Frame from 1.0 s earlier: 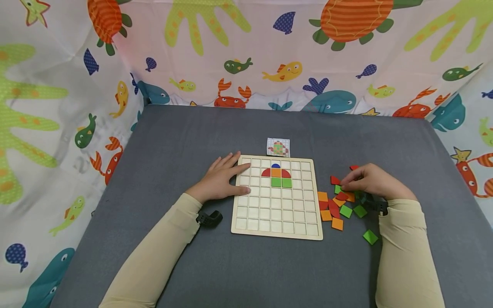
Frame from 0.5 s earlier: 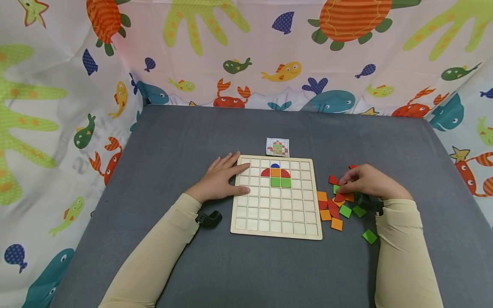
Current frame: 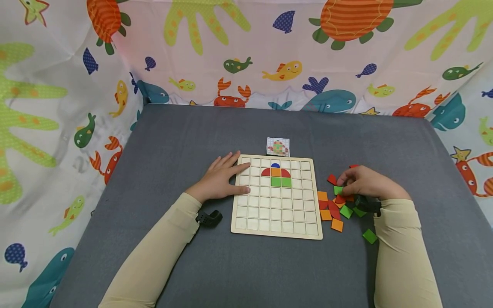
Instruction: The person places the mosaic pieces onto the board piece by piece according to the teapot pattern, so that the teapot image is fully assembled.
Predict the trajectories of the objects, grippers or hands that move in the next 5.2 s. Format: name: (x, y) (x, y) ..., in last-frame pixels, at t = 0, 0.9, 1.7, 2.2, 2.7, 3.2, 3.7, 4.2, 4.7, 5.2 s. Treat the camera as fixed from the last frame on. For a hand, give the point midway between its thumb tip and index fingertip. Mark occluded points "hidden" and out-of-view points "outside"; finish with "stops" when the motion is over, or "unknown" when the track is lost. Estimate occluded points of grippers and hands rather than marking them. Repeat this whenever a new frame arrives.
green square tile: (338, 191) (335, 188) (309, 172) (290, 170) (275, 174) (269, 178) (268, 180) stops
right hand: (339, 190) (333, 184) (311, 168) (295, 169) (281, 173) (276, 177) (278, 179) (275, 180) (273, 181) (280, 175)

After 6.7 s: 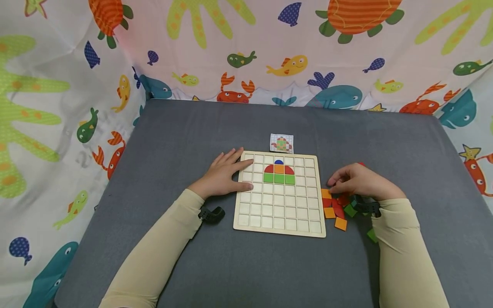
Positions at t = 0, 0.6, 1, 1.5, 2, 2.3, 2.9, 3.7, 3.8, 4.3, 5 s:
orange square tile: (326, 193) (326, 194) (326, 194) (327, 194) (324, 187) (316, 184) (303, 182) (291, 188) stops
right hand: (328, 189) (328, 193) (328, 192) (329, 194) (328, 186) (321, 184) (308, 182) (294, 186) (293, 187) (292, 188) (296, 186)

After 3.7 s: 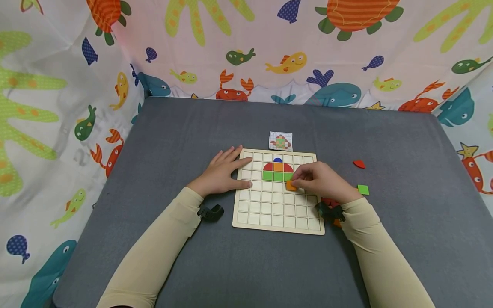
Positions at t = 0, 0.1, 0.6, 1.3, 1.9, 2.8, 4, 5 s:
right hand: (293, 184) (292, 185) (291, 186) (295, 184) (324, 175) (361, 175) (362, 186) (355, 189)

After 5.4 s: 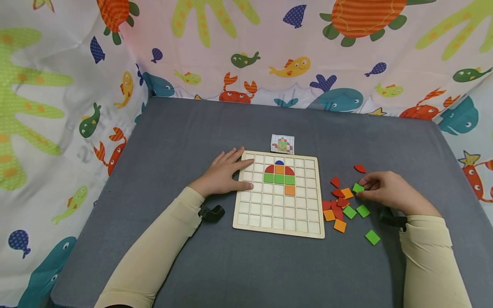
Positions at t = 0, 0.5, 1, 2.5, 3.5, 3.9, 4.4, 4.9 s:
green square tile: (358, 188) (334, 182) (303, 180) (279, 188) stops
right hand: (356, 191) (333, 185) (303, 183) (279, 192) (298, 185) (320, 185) (341, 188) (345, 192)

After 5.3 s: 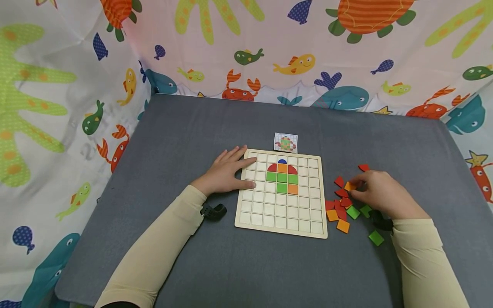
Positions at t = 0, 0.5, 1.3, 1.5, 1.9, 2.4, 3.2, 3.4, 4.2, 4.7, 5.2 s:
orange square tile: (349, 186) (336, 178) (292, 181) (283, 184) (272, 187) stops
right hand: (348, 189) (335, 182) (295, 184) (286, 187) (275, 190) (272, 189) (274, 191) (276, 190) (313, 188) (337, 191) (355, 199)

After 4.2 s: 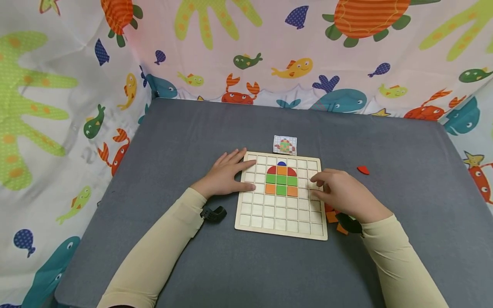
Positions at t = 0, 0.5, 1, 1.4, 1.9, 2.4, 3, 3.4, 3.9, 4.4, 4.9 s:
green square tile: (367, 213) (367, 213) (367, 213) (366, 211) (366, 204) (345, 195) (309, 195) (298, 201) (295, 203) stops
right hand: (312, 189) (336, 193) (354, 201) (361, 211) (363, 206) (342, 196) (307, 198) (299, 201) (295, 203) stops

